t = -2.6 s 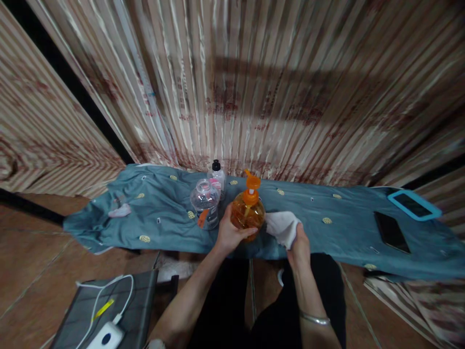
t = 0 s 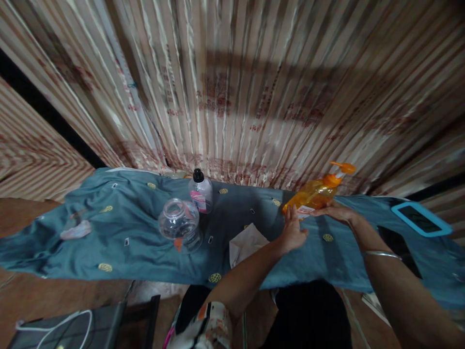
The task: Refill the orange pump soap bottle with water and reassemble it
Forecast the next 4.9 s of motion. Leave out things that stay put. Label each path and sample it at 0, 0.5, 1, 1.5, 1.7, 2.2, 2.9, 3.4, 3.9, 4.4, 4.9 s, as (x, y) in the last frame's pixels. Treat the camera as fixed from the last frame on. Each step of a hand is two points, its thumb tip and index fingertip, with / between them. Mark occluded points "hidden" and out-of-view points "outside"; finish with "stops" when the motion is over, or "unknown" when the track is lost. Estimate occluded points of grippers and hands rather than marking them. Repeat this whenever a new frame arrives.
orange pump soap bottle: (313, 196) (313, 198) (313, 205) stops
white tissue: (246, 244) (246, 244) (248, 241) (227, 241) (219, 241) (229, 227) (253, 247) (236, 240) (238, 238) (234, 244) (238, 250)
left hand: (309, 234)/(294, 203) (291, 251)/(287, 220) (220, 291)/(231, 268) (209, 286)/(222, 263) (208, 287)/(222, 263) (208, 286)/(221, 262) (208, 286)/(221, 262) (208, 286)/(221, 261) (207, 285)/(221, 261) (196, 283)/(201, 267) (204, 301)/(211, 281)
right hand: (304, 199)/(301, 201) (309, 201)/(308, 202) (229, 257)/(237, 239) unknown

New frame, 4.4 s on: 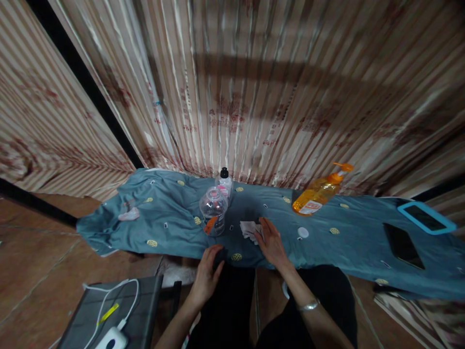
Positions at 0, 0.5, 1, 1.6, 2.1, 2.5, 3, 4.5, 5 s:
white tissue: (251, 231) (254, 236) (261, 237) (266, 244) stops
small clear bottle with pink label: (225, 186) (228, 186) (277, 205) (261, 223) (257, 222) stops
black bottle cap: (224, 173) (228, 173) (301, 190) (276, 207) (265, 205) stops
left hand: (220, 260)/(224, 248) (228, 274)/(233, 259) (248, 237)/(256, 235) (262, 246)/(247, 216) unknown
right hand: (252, 231)/(255, 218) (219, 183)/(223, 176) (282, 195)/(288, 195) (262, 217)/(267, 211) (258, 209)/(263, 199) (254, 208)/(254, 204) (260, 207)/(263, 201) (255, 208)/(259, 198) (255, 208)/(260, 198)

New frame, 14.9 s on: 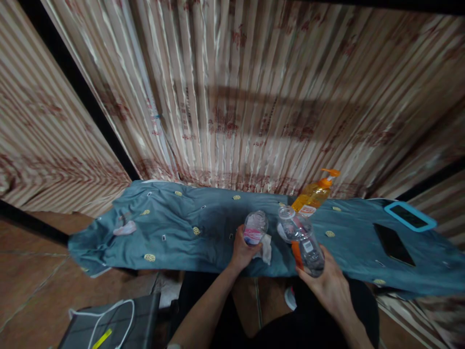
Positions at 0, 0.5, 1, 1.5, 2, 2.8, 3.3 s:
large clear water bottle with orange and silver label: (302, 242) (296, 243) (297, 240) (307, 247) (297, 231) (316, 240) (336, 248)
right hand: (299, 263)/(317, 246) (299, 267)/(315, 244) (303, 265)/(317, 238) (296, 270)/(312, 257) (288, 242)/(297, 239) unknown

